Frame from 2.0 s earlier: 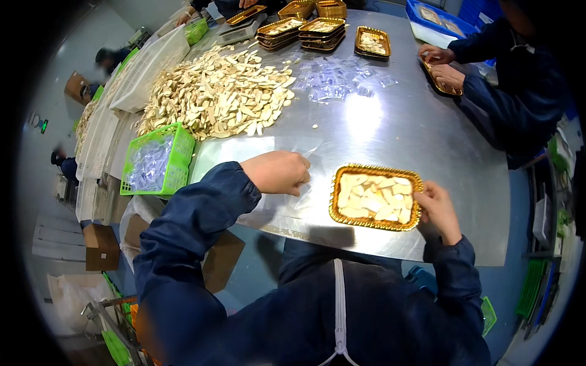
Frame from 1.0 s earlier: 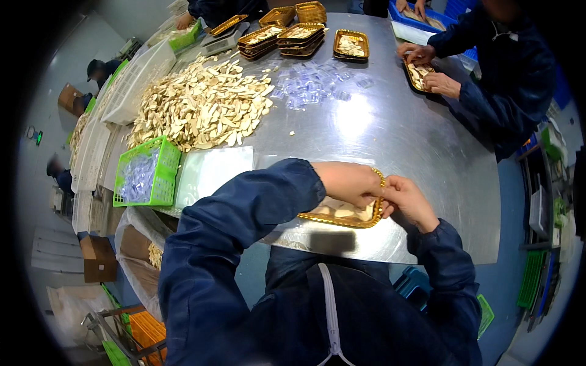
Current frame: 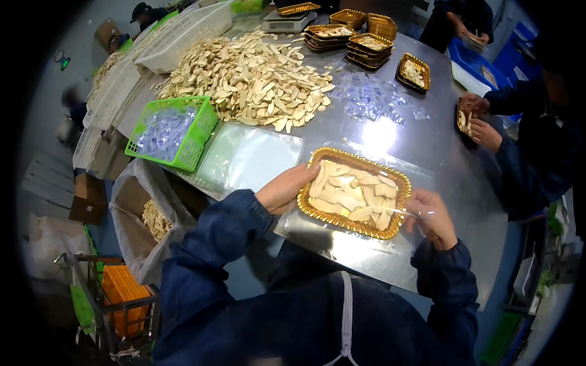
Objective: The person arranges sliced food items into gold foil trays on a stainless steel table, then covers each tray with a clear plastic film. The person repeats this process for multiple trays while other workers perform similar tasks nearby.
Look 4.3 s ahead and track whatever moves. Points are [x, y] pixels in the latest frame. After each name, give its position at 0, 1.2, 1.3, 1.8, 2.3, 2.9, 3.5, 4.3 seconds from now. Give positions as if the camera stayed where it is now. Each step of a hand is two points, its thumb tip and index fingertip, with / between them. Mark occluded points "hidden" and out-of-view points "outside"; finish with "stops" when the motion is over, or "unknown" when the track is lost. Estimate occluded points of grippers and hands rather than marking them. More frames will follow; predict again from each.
gold foil tray of slices: [353, 194] [289, 194] [296, 195] [318, 203] [323, 201] [352, 219] [456, 189] [463, 185]
clear plastic bag: [352, 199] [295, 192] [305, 192] [325, 202] [334, 202] [361, 222] [458, 195] [463, 191]
small clear desiccant packet: hidden [373, 119] [364, 146] [361, 186] hidden hidden hidden hidden
left hand: [318, 164]/[332, 170] [241, 205]/[254, 195] [248, 204]/[262, 195] [266, 202]/[284, 197] [276, 197]/[292, 189] [315, 196]/[330, 197] [331, 204]/[341, 199] [319, 232]/[325, 221]
right hand: [405, 202]/[402, 207] [379, 112]/[373, 116] [364, 141]/[369, 142] [362, 186]/[362, 193] [407, 170]/[387, 171] [404, 225]/[399, 230] [470, 222]/[465, 220] [457, 102]/[454, 106]

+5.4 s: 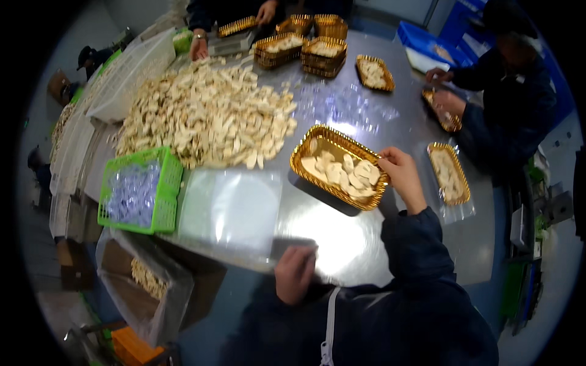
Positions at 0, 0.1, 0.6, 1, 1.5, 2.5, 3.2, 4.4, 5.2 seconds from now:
gold foil tray of slices: [340, 167] [356, 212] [357, 237] [358, 238] [357, 237] [357, 233] [355, 233] [359, 237] [359, 237]
handful of pale slices: hidden hidden hidden [342, 242] [337, 230] hidden [348, 224] hidden hidden
left hand: [308, 261]/[313, 250] [311, 250]/[318, 239] [334, 242]/[342, 229] [337, 249]/[345, 235] [335, 230]/[332, 221] [340, 246]/[340, 233] [351, 233]/[353, 222] [325, 243]/[332, 226] [353, 246]/[361, 240]
right hand: [380, 160]/[378, 159] [390, 194]/[387, 192] [385, 214]/[382, 209] [385, 214]/[381, 210] [384, 214]/[380, 210] [381, 229]/[386, 221] [384, 217]/[383, 215] [397, 218]/[393, 212] [382, 225]/[386, 226]

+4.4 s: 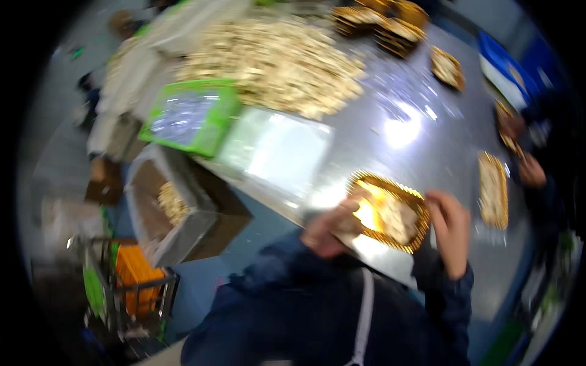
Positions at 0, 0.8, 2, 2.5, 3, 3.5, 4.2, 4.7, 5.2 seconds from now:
left hand: [353, 206]/[366, 193] [378, 223]/[388, 219] [344, 215]/[350, 208] [345, 215]/[356, 212] [347, 202]/[355, 194] [342, 207]/[353, 198] [390, 240]/[398, 238] [395, 241]/[393, 231] [375, 236]/[379, 225]
right hand: [430, 206]/[428, 199] [413, 212]/[417, 214] [409, 224]/[412, 221] [383, 211]/[387, 209] [373, 203]/[379, 201] [368, 202]/[374, 202] [410, 232]/[412, 230] [416, 228]/[418, 227] [404, 239]/[405, 237]

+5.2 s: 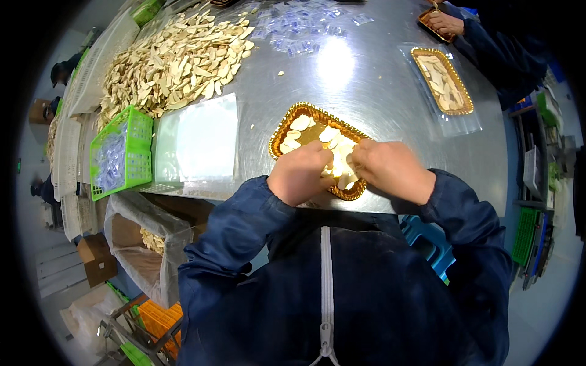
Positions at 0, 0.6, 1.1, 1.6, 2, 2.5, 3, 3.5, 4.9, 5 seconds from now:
gold foil tray of slices: [322, 151] [324, 154] [329, 155] [331, 157] [329, 157] [334, 151] [334, 151] [334, 151] [338, 150] [337, 148]
handful of pale slices: hidden hidden hidden hidden hidden hidden [290, 181] [309, 169] [317, 137] [323, 137]
left hand: [329, 176]/[326, 164] [280, 146]/[277, 132] [283, 163]/[279, 142] [286, 177]/[283, 153] [286, 177]/[280, 149] [282, 177]/[279, 149] [269, 156]/[297, 141] [293, 154]/[311, 127] [306, 124]/[311, 115] [308, 138]/[314, 125]
right hand: [361, 166]/[361, 164] [354, 175]/[357, 172] [341, 139]/[338, 135] [328, 129]/[329, 125] [340, 151]/[344, 143] [345, 144]/[349, 138] [380, 126]/[383, 121] [364, 147]/[372, 140] [389, 149]/[386, 144] [377, 145]/[376, 136]

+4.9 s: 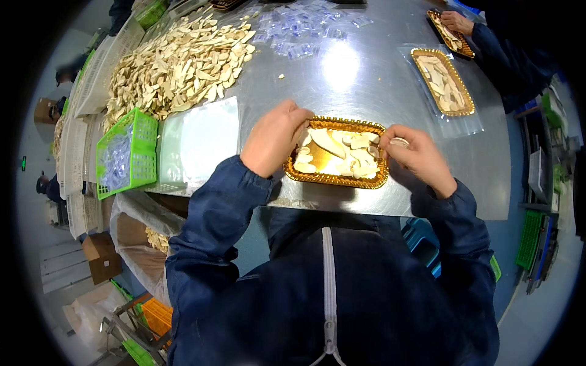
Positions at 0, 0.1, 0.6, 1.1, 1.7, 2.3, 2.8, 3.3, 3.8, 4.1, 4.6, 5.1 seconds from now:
handful of pale slices: [316, 139] [322, 140] hidden hidden [287, 154] [322, 142] [329, 146] [328, 143] [328, 143] [328, 143] hidden hidden
left hand: [305, 127]/[310, 117] [307, 140]/[314, 127] [328, 147]/[327, 139] [323, 155]/[322, 144] [269, 129]/[293, 120] [319, 144]/[322, 111] [320, 150]/[328, 137] [312, 172]/[307, 155] [308, 170]/[303, 158] [311, 168]/[307, 154] [321, 166]/[319, 153] [324, 167]/[322, 154]
right hand: [387, 150]/[384, 146] [376, 147]/[374, 138] [366, 138]/[369, 136] [355, 126]/[357, 124] [349, 150]/[352, 147] [332, 158]/[339, 147] [356, 150]/[355, 150] [357, 149]/[357, 145] [352, 144]/[355, 141] [355, 145]/[359, 140] [355, 139]/[359, 136] [365, 131]/[369, 128]

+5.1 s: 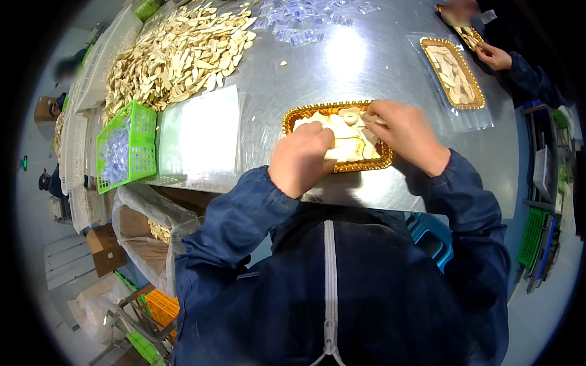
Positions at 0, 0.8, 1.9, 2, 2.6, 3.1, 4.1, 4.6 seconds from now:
left hand: [328, 159]/[326, 145] [354, 185]/[353, 137] [316, 193]/[294, 141] [320, 194]/[297, 142] [327, 193]/[303, 142] [312, 193]/[287, 146] [264, 241]/[271, 225] outside
right hand: [371, 122]/[375, 118] [379, 142]/[378, 137] [353, 117]/[354, 112] [346, 117]/[347, 113] [331, 123]/[328, 116] [342, 134]/[336, 129] [404, 109]/[405, 110] [390, 120]/[390, 118]

